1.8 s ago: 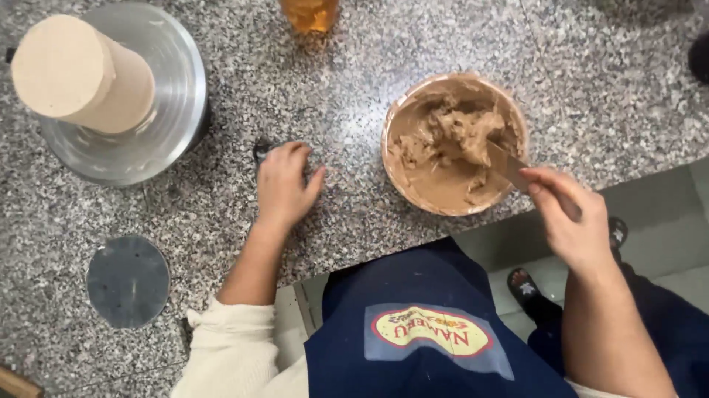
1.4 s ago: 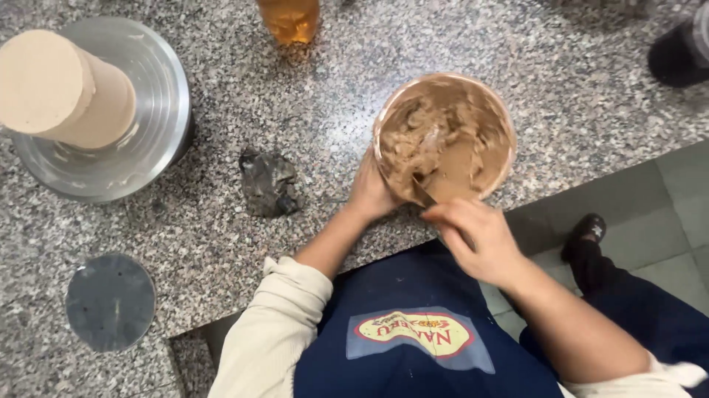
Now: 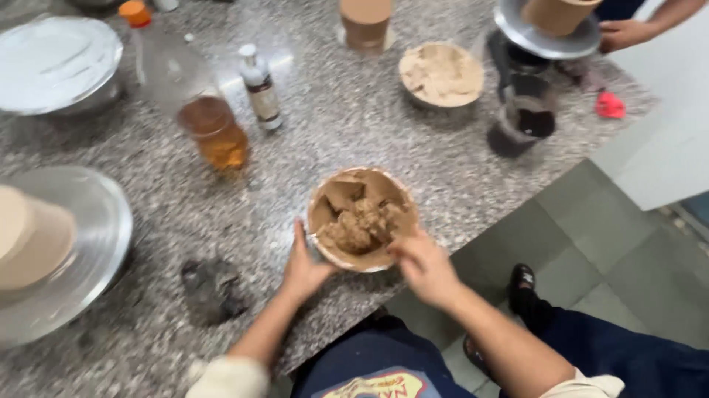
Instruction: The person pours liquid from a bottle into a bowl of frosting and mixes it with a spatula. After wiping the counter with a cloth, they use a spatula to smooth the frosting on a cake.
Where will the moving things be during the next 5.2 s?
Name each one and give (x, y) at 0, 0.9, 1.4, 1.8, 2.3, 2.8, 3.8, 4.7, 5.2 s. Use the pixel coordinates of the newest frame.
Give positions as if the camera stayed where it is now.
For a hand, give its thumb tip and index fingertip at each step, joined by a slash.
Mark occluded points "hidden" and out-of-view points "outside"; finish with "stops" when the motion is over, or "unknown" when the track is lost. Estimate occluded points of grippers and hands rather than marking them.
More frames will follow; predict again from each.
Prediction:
bowl of brown frosting: (362, 219) (371, 206) (371, 218) (375, 218) (387, 215) (378, 204) (377, 205) (375, 183) (391, 181)
metal spatula: (388, 242) (388, 224) (422, 214) (419, 227) (400, 251) (409, 213) (415, 219) (405, 212) (425, 219)
left hand: (346, 264)/(294, 220) (380, 271)/(326, 218) (365, 294)/(316, 237) (370, 292)/(317, 237) (372, 264)/(357, 232) (380, 277)/(337, 226) (383, 289)/(335, 231) (377, 241)/(330, 204) (173, 134)/(177, 137)
right hand: (401, 259)/(392, 249) (402, 238)/(394, 232) (430, 223)/(421, 220) (427, 239)/(418, 236) (415, 268)/(405, 262) (428, 218)/(419, 212) (424, 234)/(415, 232) (416, 224)/(411, 221) (446, 251)/(463, 214)

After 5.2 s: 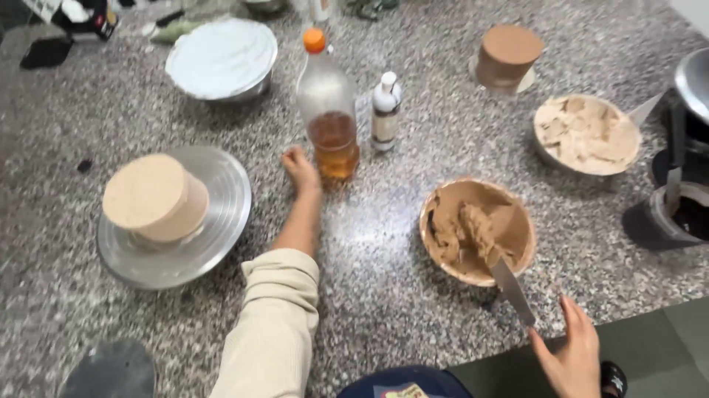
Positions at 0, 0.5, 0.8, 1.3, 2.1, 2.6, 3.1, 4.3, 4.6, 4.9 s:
plastic bottle with orange cap: (328, 113) (365, 171) (407, 232) (435, 313) (437, 381) (452, 376) (455, 373) (467, 332) (440, 322) (399, 242)
left hand: (292, 140)/(294, 142) (328, 153)/(349, 163) (375, 268)/(386, 237) (407, 379)/(398, 302) (402, 375)/(408, 354) (409, 366)/(413, 350) (417, 362)/(421, 352) (443, 381)/(403, 285) (438, 356)/(389, 275) (409, 276)/(348, 231)
right hand: (531, 333)/(564, 299) (460, 392)/(453, 361) (416, 329)/(437, 273) (422, 374)/(419, 314) (444, 389)/(405, 358) (451, 383)/(415, 351) (445, 379)/(418, 348) (433, 369)/(453, 307) (430, 341)/(454, 294) (422, 352)/(422, 322)

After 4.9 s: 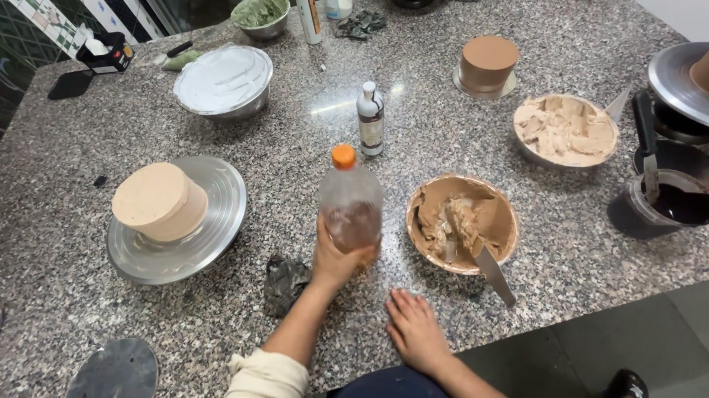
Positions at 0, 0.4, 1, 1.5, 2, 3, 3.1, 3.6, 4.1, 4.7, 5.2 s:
metal spatula: (493, 272) (493, 272) (493, 272) (493, 272) (493, 272) (493, 272) (493, 272) (493, 272) (493, 272) (493, 272) (490, 256)
plastic bottle with orange cap: (350, 208) (325, 137) stops
left hand: (372, 251)/(318, 211) (367, 263)/(387, 270) (408, 306)/(412, 275) (443, 353)/(437, 301) (371, 243)/(382, 239) (380, 282)/(382, 268) (412, 304)/(421, 278) (439, 348)/(439, 320) outside (390, 363)/(394, 366) (417, 251)/(421, 245)
right hand: (388, 327)/(388, 298) (424, 275)/(393, 278) (410, 264)/(363, 267) (441, 247)/(382, 236) (336, 385)/(314, 350) (314, 373)/(303, 338) (337, 338)/(338, 306) (372, 344)/(353, 317) outside (482, 326)/(496, 311) (496, 271)/(509, 250)

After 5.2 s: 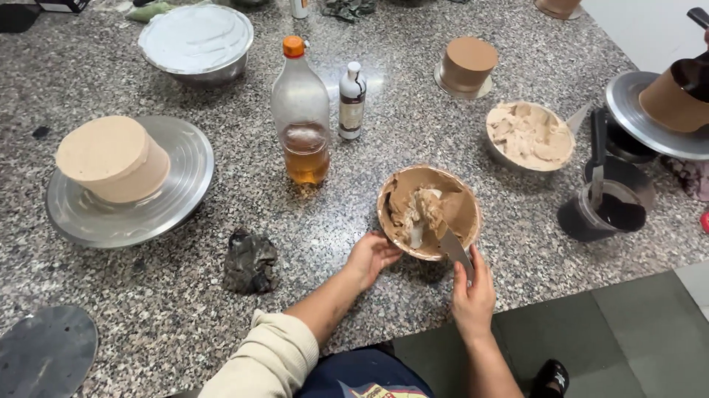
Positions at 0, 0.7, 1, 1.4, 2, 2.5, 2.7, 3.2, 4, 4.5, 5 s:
bowl of brown frosting: (429, 212) (355, 251) (309, 254) (309, 254) (309, 254) (309, 254) (309, 254) (309, 254) (222, 267) (190, 258) (190, 258)
metal spatula: (455, 250) (370, 254) (312, 254) (277, 257) (276, 273) (233, 275) (214, 280) (245, 303) (171, 279) (146, 300) (139, 261)
metal turntable with frosted cake: (130, 181) (130, 181) (130, 181) (130, 181) (130, 181) (149, 174) (128, 168) (85, 146) stops
left hand: (385, 240)/(389, 235) (338, 316)/(349, 308) (306, 326)/(319, 320) (277, 341)/(289, 338) (223, 332)/(231, 328) (167, 230)/(178, 228) (159, 223)/(162, 217) (209, 329)/(214, 318) (206, 310)/(201, 251) (159, 339)/(152, 292) (125, 316)/(104, 279)
right hand: (459, 265)/(473, 246) (397, 265)/(392, 254) (347, 261)/(343, 252) (321, 265)/(320, 257) (317, 269)/(313, 261) (290, 281)/(289, 271) (266, 302)/(262, 286) (299, 336)/(297, 317) (228, 317)/(217, 302) (224, 339)/(215, 323) (211, 300)/(196, 286)

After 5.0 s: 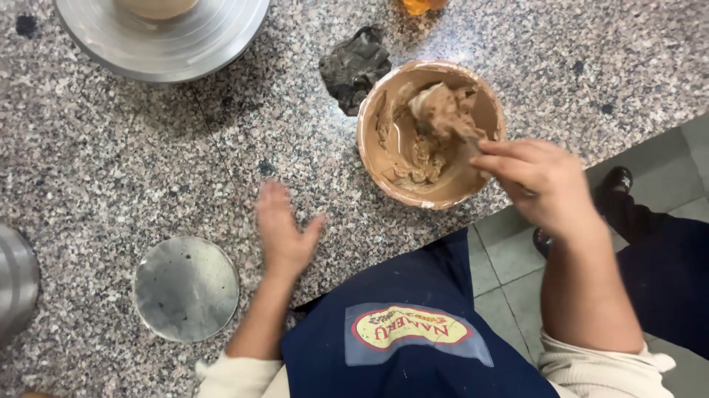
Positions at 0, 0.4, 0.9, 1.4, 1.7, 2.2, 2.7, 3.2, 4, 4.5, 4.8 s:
bowl of brown frosting: (431, 134) (431, 136) (431, 134) (429, 137) (435, 118) (448, 114) (451, 126) (440, 135) (436, 147) (459, 151) (453, 149)
metal spatula: (473, 145) (453, 190) (509, 162) (458, 164) (457, 156) (451, 164) (446, 151) (453, 167) (479, 187) (508, 151) (452, 195)
left hand: (322, 214)/(278, 183) (406, 200)/(366, 151) (399, 191)/(368, 151) (393, 192)/(367, 155) (394, 174)/(374, 142) (406, 165)/(385, 129) (409, 166)/(374, 88) (396, 202)/(371, 164) (419, 205)/(388, 159) (426, 204)/(382, 135) (432, 207)/(391, 136)
right hand: (492, 176)/(478, 164) (472, 225)/(453, 208) (559, 215)/(529, 191) (479, 201)/(462, 180) (483, 203)/(451, 177) (450, 177)/(451, 156) (455, 164)/(448, 148) (470, 179)/(462, 163) (493, 197)/(484, 179) (515, 179)/(514, 160) (469, 223)/(453, 198)

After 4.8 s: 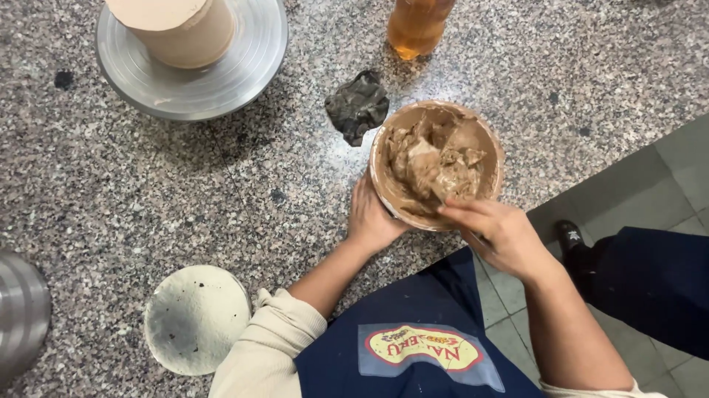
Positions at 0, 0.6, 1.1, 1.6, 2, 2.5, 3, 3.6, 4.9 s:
bowl of brown frosting: (436, 165) (444, 161) (427, 162) (423, 163) (431, 161) (423, 154) (407, 147) (430, 149) (413, 159)
metal spatula: (441, 206) (464, 174) (491, 195) (443, 211) (486, 155) (475, 194) (452, 160) (474, 143) (480, 176)
left hand: (426, 224)/(382, 162) (410, 223)/(379, 181) (399, 215)/(372, 172) (410, 216)/(358, 161) (398, 210)/(374, 172) (400, 210)/(385, 162) (371, 192)/(356, 160) (384, 194)/(364, 142) (403, 211)/(368, 151)
right hand: (460, 230)/(442, 207) (485, 188)/(470, 175) (542, 219)/(517, 200) (476, 242)/(452, 228) (510, 173)/(498, 164) (505, 220)/(486, 211) (467, 188)/(445, 178) (486, 170)/(470, 156) (524, 196)/(500, 188)

